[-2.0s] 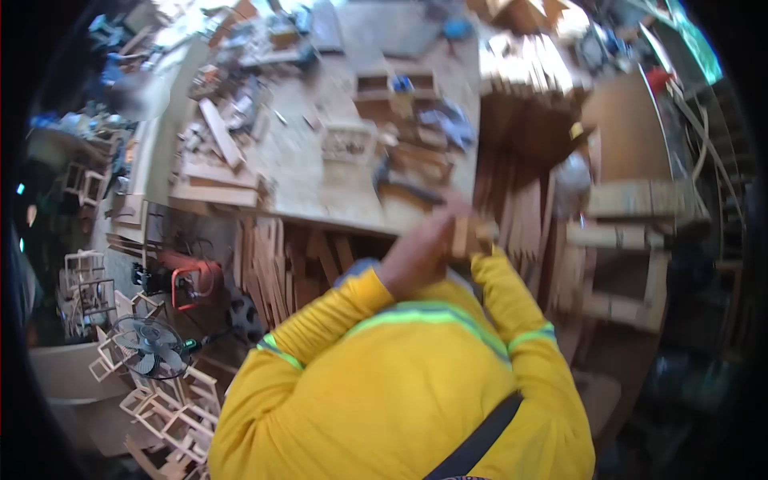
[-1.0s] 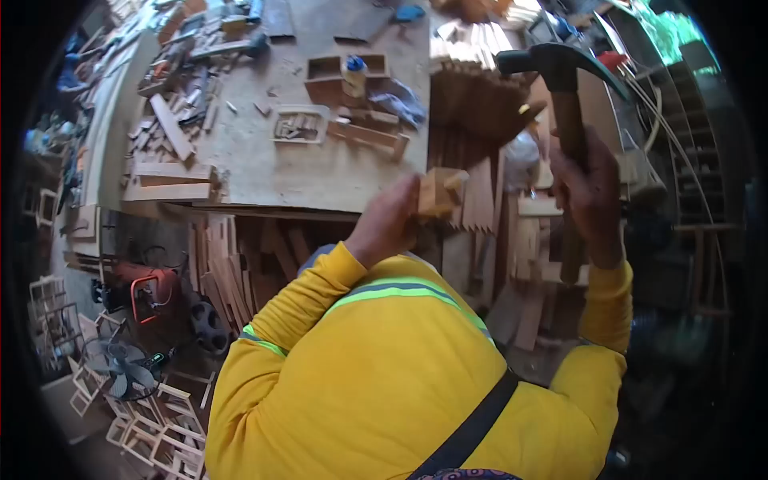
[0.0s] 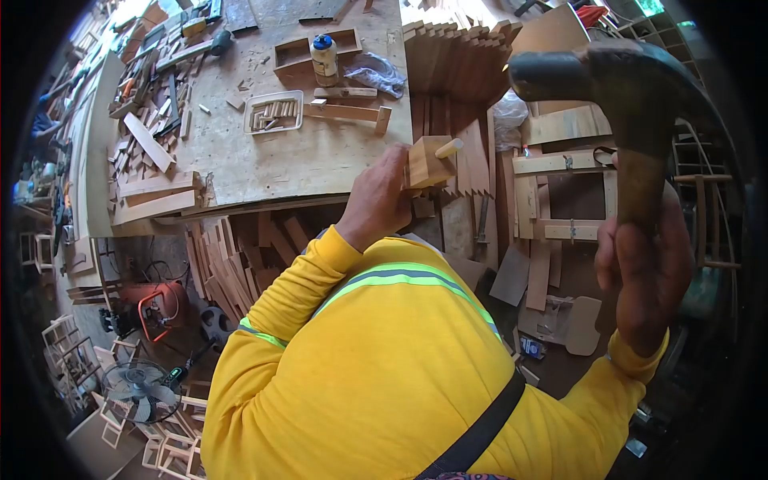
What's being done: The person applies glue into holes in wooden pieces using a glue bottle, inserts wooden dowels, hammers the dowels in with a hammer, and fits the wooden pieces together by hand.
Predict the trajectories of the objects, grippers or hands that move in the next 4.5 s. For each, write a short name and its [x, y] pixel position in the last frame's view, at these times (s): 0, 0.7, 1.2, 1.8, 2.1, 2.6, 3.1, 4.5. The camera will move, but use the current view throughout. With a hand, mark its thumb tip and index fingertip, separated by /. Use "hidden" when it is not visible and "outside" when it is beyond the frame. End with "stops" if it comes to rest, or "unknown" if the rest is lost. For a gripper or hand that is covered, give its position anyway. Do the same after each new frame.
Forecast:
claw hammer: [640, 156] [554, 172] [607, 162] [618, 185] [669, 205] [664, 224] [599, 203] [535, 191]
right hand: [615, 230]/[616, 171] [564, 215]/[557, 158] [590, 222]/[590, 163] [599, 232]/[601, 170] [658, 259]/[674, 193] [585, 251]/[597, 189] [631, 291]/[645, 210] [567, 249]/[596, 181]

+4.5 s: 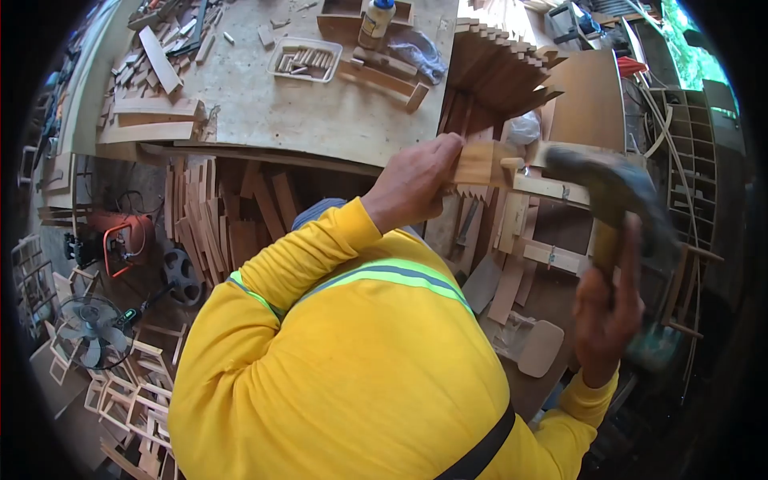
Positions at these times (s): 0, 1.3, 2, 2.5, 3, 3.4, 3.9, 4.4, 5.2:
claw hammer: [607, 228] [662, 260] [593, 221] [637, 237] [678, 293] [482, 146] [383, 130] stops
wooden piece with dowel in its end: [473, 164] [474, 165] [475, 165] [478, 164] [479, 165] [382, 140] [257, 157] [252, 142] [243, 135]
left hand: [438, 184]/[458, 149] [438, 188]/[455, 156] [438, 186]/[455, 153] [441, 185]/[458, 150] [451, 186]/[460, 149] [391, 162]/[381, 113] [235, 159]/[229, 129] [234, 139]/[232, 141] [170, 127]/[158, 147]
right hand: [601, 282]/[638, 232] [635, 313]/[662, 268] [575, 259]/[585, 220] [619, 282]/[622, 242] [642, 313]/[665, 256] [469, 169]/[481, 139] [355, 126]/[361, 96] [294, 158]/[295, 133] [277, 149]/[271, 122]

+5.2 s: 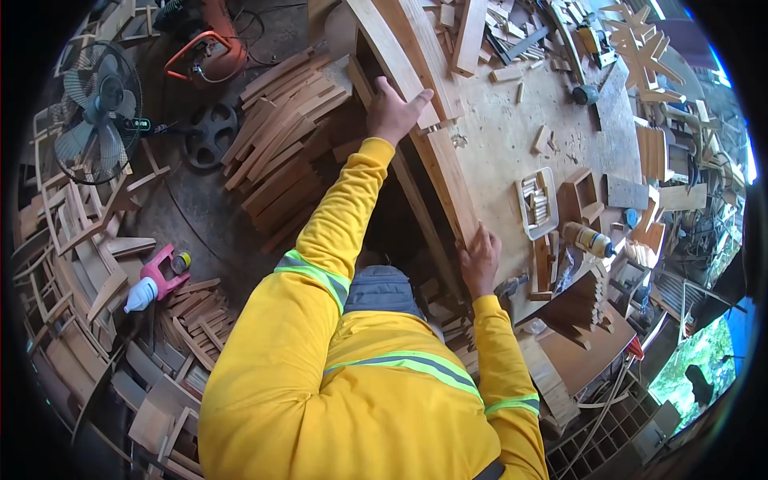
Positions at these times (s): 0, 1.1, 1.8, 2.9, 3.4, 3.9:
claw hammer: [509, 298] [509, 298] [509, 298] [509, 298] [507, 303] [560, 452]
wooden piece with dowel in its end: [451, 192] [455, 202] [558, 327] [537, 378] [538, 397] [541, 398]
left hand: [423, 93]/[385, 82] [445, 119]/[409, 105] [541, 342]/[572, 307] [518, 404]/[544, 397] [519, 397]/[547, 396] [522, 396]/[547, 393]
right hand: [461, 244]/[482, 223] [465, 256]/[484, 232] [504, 334]/[519, 319] [495, 349]/[508, 343] [507, 317]/[516, 312] [540, 455]/[540, 448]

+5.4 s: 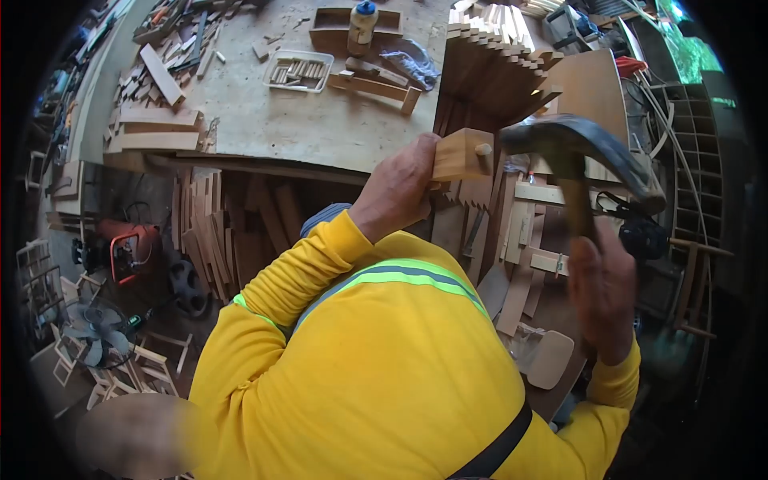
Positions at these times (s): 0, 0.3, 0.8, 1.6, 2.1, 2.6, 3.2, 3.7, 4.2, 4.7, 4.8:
claw hammer: [576, 192] [608, 170] [406, 141] [399, 137] stops
wooden piece with dowel in its end: [456, 157] [443, 151] [273, 152] [240, 146] [244, 143] [243, 144] [242, 144] [245, 145] [249, 141] [232, 149] [228, 162]
left hand: [428, 183]/[436, 146] [418, 183]/[425, 140] [279, 166]/[276, 135] [184, 141]/[181, 155] [189, 129]/[164, 153] [194, 131]/[170, 153] [190, 131]/[171, 153] [190, 131]/[171, 154] [183, 160]/[177, 164] [150, 177]/[148, 165] [130, 186]/[125, 170]
right hand: [591, 254]/[587, 240] [594, 199]/[581, 192] [402, 147]/[407, 130] [272, 158]/[271, 137] [272, 155]/[270, 133] [270, 159]/[267, 136] [268, 156]/[265, 133] [266, 157]/[263, 134] [266, 162]/[266, 138] [255, 178]/[248, 148] [258, 187]/[246, 156]

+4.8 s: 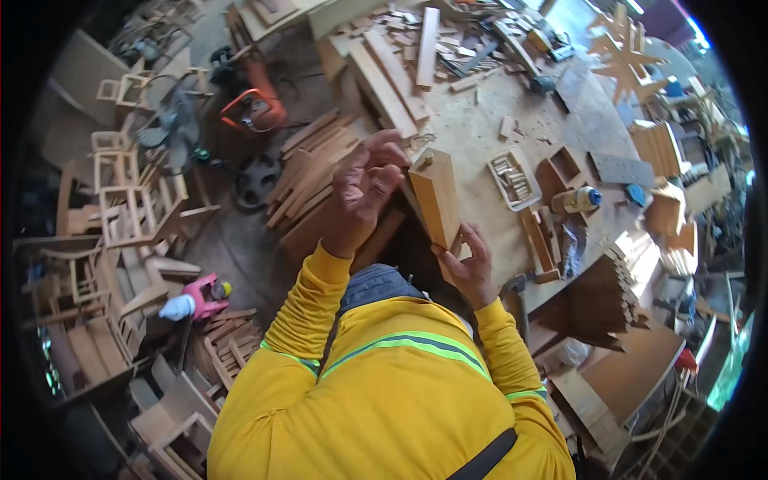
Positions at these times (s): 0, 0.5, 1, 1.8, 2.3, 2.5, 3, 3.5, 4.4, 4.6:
wooden piece with dowel in its end: [438, 206] [400, 297] [348, 351] [285, 408] [315, 370] [322, 357] [376, 318] [399, 305] [352, 289] [361, 281]
left hand: [399, 162]/[400, 137] [353, 277]/[353, 274] [191, 344]/[194, 342] [224, 401]/[221, 392] [225, 345]/[228, 338] [232, 333]/[235, 326] [267, 278]/[276, 272] [375, 281]/[379, 244] [333, 254]/[348, 261] [325, 233]/[351, 238]
right hand: [436, 247]/[453, 220] [436, 316]/[442, 286] [390, 380]/[384, 354] [304, 408]/[308, 396] [279, 402]/[292, 407] [285, 384]/[292, 382] [362, 336]/[353, 343] [431, 321]/[407, 318] [438, 328]/[413, 312] [494, 348]/[472, 332]

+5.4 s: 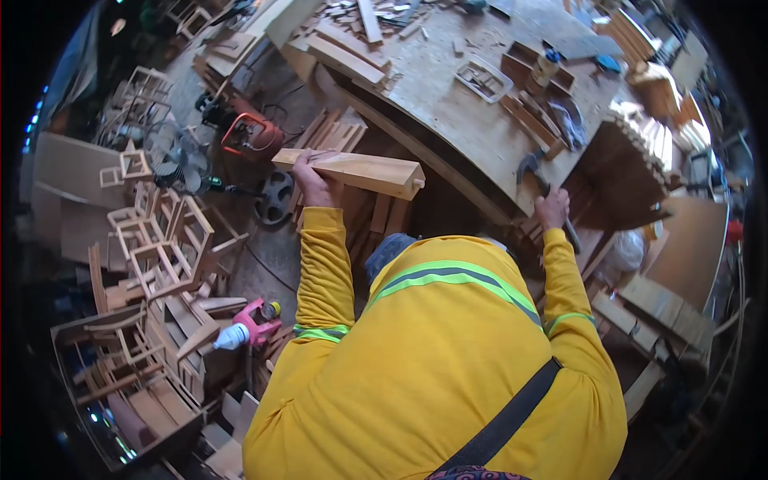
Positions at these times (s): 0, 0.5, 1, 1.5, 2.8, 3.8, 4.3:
claw hammer: [544, 190] [515, 176] [452, 182] [454, 173] [442, 121] [458, 116] [461, 116]
wooden piece with dowel in its end: [350, 170] [339, 189] [319, 201] [324, 207] [317, 238] [333, 209] [332, 211]
left hand: [304, 148]/[316, 145] [314, 178]/[321, 177] [289, 200]/[296, 197] [298, 208]/[303, 203] [333, 269]/[316, 268] [329, 222]/[320, 217] [342, 226]/[335, 222]
right hand: [542, 197]/[551, 184] [518, 190]/[518, 180] [453, 200]/[452, 199] [445, 192]/[432, 188] [450, 128]/[454, 112] [459, 121]/[455, 108] [462, 127]/[460, 111]

